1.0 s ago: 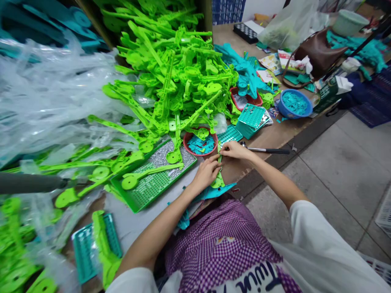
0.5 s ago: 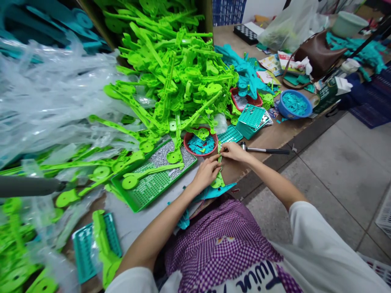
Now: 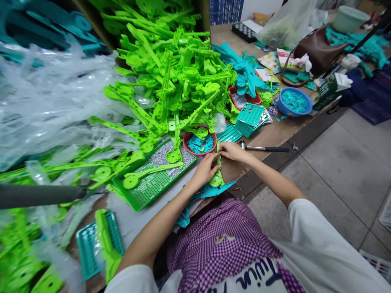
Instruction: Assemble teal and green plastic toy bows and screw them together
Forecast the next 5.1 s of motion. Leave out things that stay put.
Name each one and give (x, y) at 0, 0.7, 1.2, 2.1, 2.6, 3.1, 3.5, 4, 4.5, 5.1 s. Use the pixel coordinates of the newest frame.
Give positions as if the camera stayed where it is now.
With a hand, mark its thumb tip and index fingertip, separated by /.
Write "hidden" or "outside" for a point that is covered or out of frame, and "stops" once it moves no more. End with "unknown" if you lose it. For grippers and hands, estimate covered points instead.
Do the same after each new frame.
left hand: (219, 166)/(221, 155) (219, 167)/(219, 153) (218, 168)/(217, 156) (215, 175)/(217, 173) (216, 177)/(219, 177) (212, 183)/(216, 179) (208, 185)/(216, 179) (207, 191)/(212, 186) (205, 189)/(208, 189) (205, 187)/(214, 173)
right hand: (221, 152)/(219, 153) (220, 156)/(219, 153) (219, 157)/(219, 153) (217, 166)/(217, 155) stops

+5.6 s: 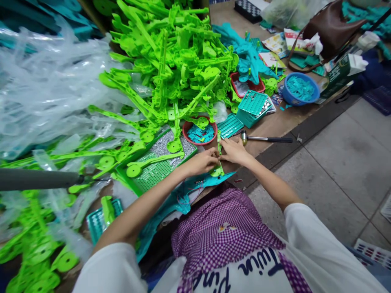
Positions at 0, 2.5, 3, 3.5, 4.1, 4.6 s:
clear plastic limb insert: hidden hidden (158, 135) (228, 130) (228, 152) (226, 149)
right hand: (219, 157)/(217, 145) (75, 105)/(76, 106) (156, 142)/(163, 141) (222, 139)/(222, 136) (223, 156)/(226, 153) (221, 154)/(224, 153)

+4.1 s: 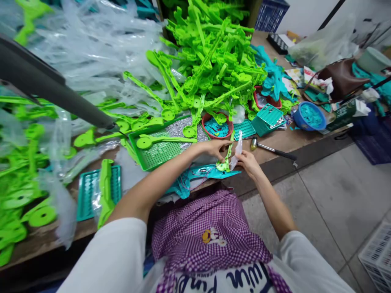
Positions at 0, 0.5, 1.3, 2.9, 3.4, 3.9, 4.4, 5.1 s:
right hand: (232, 153)/(234, 152) (230, 152)/(233, 152) (230, 153)/(234, 153) (234, 141)/(229, 135) (232, 137)/(228, 132) (240, 129)/(234, 126) (231, 158)/(226, 156) (217, 173)/(212, 171)

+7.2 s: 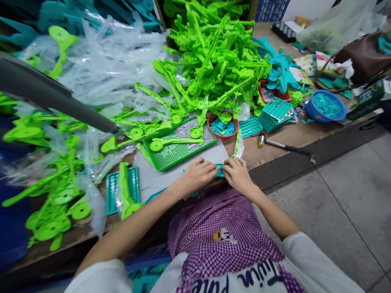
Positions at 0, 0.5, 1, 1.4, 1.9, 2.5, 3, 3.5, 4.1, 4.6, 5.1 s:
left hand: (213, 171)/(216, 172) (209, 166)/(214, 169) (211, 165)/(213, 169) (211, 165)/(214, 170) (206, 164)/(214, 168) (192, 158)/(195, 151) (179, 145)/(184, 141) (169, 51)/(169, 42) (154, 51)/(155, 54) (168, 108)/(162, 108) (194, 175)/(198, 172)
right hand: (224, 170)/(219, 170) (223, 171)/(220, 171) (222, 175)/(218, 169) (223, 176)/(218, 171) (223, 171)/(217, 165) (221, 149)/(216, 147) (219, 157)/(219, 165) (231, 173)/(232, 181) (229, 167)/(228, 174) (194, 136)/(196, 152) (222, 141)/(222, 136)

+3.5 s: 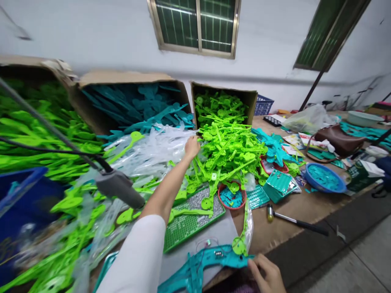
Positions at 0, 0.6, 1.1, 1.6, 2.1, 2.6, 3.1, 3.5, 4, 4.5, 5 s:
green plastic bow limb cover: hidden hidden hidden (227, 229) (260, 219) (260, 233) (252, 226) stops
left hand: (199, 142)/(200, 137) (190, 144)/(190, 145) (193, 185)/(189, 186) (207, 261)/(211, 257) (258, 236)/(257, 230) (260, 252)/(258, 240) (258, 257)/(252, 234) (255, 252)/(250, 233) (250, 250)/(248, 231) (242, 236)/(243, 223) (249, 232)/(250, 225)
right hand: (247, 260)/(248, 272) (243, 250)/(243, 260) (217, 223)/(215, 237) (237, 219)/(235, 210) (261, 209)/(260, 202) (259, 208)/(260, 204) (250, 202)/(250, 200) (250, 200)/(248, 197) (249, 201)/(248, 199) (248, 201)/(248, 202) (249, 203)/(248, 199)

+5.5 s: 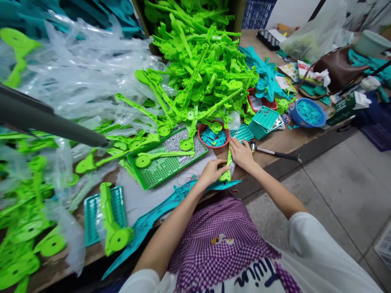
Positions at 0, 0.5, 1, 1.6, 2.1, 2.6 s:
left hand: (229, 169)/(230, 163) (229, 172)/(229, 163) (227, 173)/(224, 167) (215, 181)/(216, 179) (214, 181)/(215, 183) (226, 174)/(227, 167)
right hand: (231, 148)/(226, 141) (231, 148)/(227, 140) (232, 149)/(229, 140) (227, 173)/(222, 167) (224, 176)/(220, 167) (229, 174)/(221, 166)

